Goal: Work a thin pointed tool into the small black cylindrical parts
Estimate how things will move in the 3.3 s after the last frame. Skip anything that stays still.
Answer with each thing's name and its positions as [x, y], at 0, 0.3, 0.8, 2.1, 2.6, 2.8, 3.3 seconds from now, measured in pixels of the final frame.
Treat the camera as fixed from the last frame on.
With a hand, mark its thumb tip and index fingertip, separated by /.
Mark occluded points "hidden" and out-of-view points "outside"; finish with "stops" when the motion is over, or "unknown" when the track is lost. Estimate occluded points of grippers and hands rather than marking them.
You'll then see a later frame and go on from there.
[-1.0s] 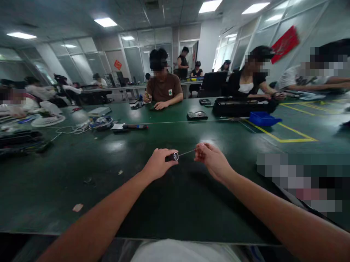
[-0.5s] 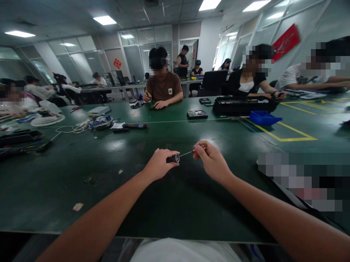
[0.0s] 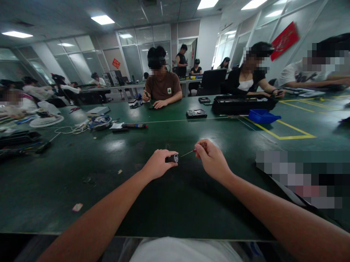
small round end cap: [176, 158] [176, 159] [176, 159] [177, 159] [179, 167] [179, 167] hidden
left hand: [177, 164]/[179, 154] [177, 165]/[179, 155] [177, 165]/[179, 155] [178, 165]/[179, 155] [175, 161]/[175, 153] [174, 157]/[175, 149] [180, 169]/[179, 165]

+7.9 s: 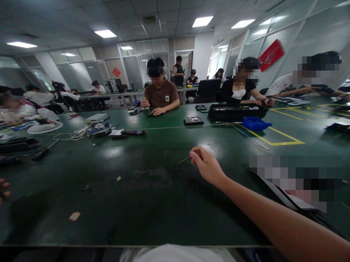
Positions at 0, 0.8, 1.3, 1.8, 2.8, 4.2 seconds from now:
small black cylindrical part: hidden hidden hidden [53, 167] [165, 164] [169, 163]
right hand: [192, 152]/[190, 155] [192, 152]/[191, 156] [192, 152]/[191, 156] [192, 152]/[190, 156] [194, 153]/[191, 153] [188, 160]/[185, 153]

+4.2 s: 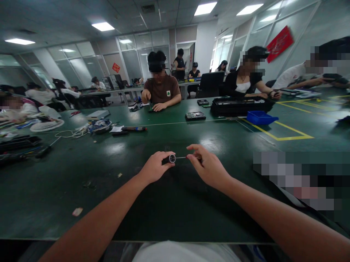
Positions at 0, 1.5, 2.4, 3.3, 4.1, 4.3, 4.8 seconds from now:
right hand: [189, 156]/[186, 150] [190, 154]/[187, 155] [195, 146]/[193, 149] [189, 152]/[192, 155] [191, 151]/[186, 154] [189, 154]/[186, 148] [190, 153]/[186, 153]

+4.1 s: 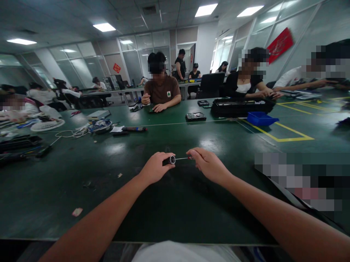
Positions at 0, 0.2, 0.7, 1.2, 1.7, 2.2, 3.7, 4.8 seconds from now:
right hand: [191, 152]/[186, 154] [190, 154]/[187, 149] [190, 154]/[187, 154] [197, 144]/[195, 149] [194, 146]/[192, 150] [189, 154]/[190, 155] [190, 155]/[186, 148] [196, 145]/[194, 150]

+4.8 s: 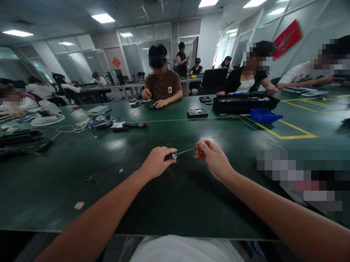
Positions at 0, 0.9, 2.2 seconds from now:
small black cylindrical part: [171, 156] [171, 156] [179, 156]
left hand: [175, 161]/[177, 151] [175, 161]/[177, 153] [185, 160]/[183, 158]

